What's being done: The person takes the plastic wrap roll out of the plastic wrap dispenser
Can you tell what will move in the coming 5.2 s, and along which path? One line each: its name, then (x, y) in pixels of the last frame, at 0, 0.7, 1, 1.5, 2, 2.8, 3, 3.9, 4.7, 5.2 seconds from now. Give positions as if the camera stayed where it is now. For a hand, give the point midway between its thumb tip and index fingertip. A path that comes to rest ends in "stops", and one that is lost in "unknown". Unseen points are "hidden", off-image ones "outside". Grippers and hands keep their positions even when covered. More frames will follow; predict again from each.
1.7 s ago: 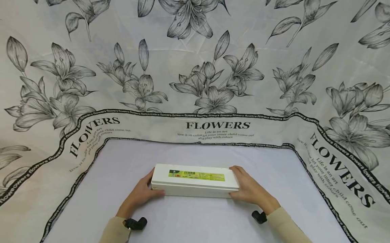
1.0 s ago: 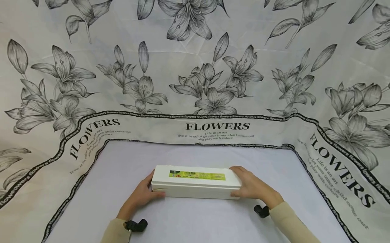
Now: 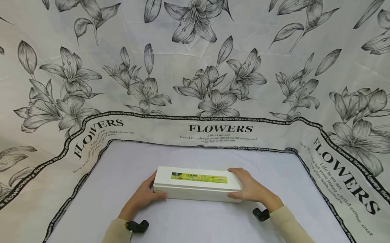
white dispenser lid with green label: (198, 178) (198, 177) (198, 177) (198, 175) (199, 171) (212, 166) (218, 165) (254, 166) (269, 172) (278, 176)
right hand: (233, 181) (233, 181) (233, 180) (233, 178) (234, 176) (247, 176) (252, 177) (287, 183) (302, 189) (312, 194)

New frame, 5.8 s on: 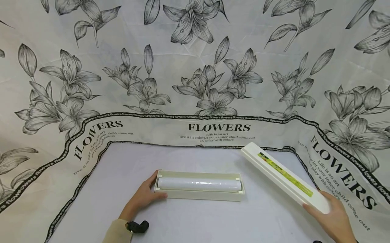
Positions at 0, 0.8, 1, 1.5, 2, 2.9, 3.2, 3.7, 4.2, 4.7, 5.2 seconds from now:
white dispenser lid with green label: (284, 176) (292, 178) (293, 179) (293, 180) (293, 180) (292, 183) stops
right hand: (318, 195) (324, 198) (325, 198) (324, 198) (324, 197) (321, 202) (321, 203) (317, 198) (288, 185) (265, 184) (257, 180)

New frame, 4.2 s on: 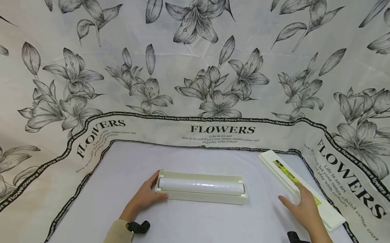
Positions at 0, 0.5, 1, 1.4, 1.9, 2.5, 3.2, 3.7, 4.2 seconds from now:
right hand: (292, 188) (269, 186) (260, 182) (253, 179) (246, 180) (243, 182) (239, 185) stops

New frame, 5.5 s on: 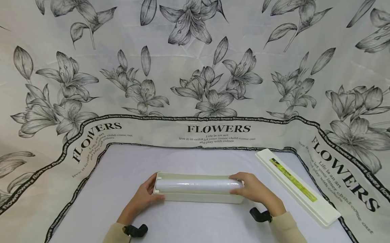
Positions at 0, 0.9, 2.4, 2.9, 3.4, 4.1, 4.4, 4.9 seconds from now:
plastic wrap roll: (199, 185) (198, 187) (197, 187) (197, 186) (197, 185) (204, 183) (209, 182) (216, 180)
right hand: (235, 185) (232, 191) (231, 187) (231, 184) (231, 183) (238, 182) (243, 181) (251, 182)

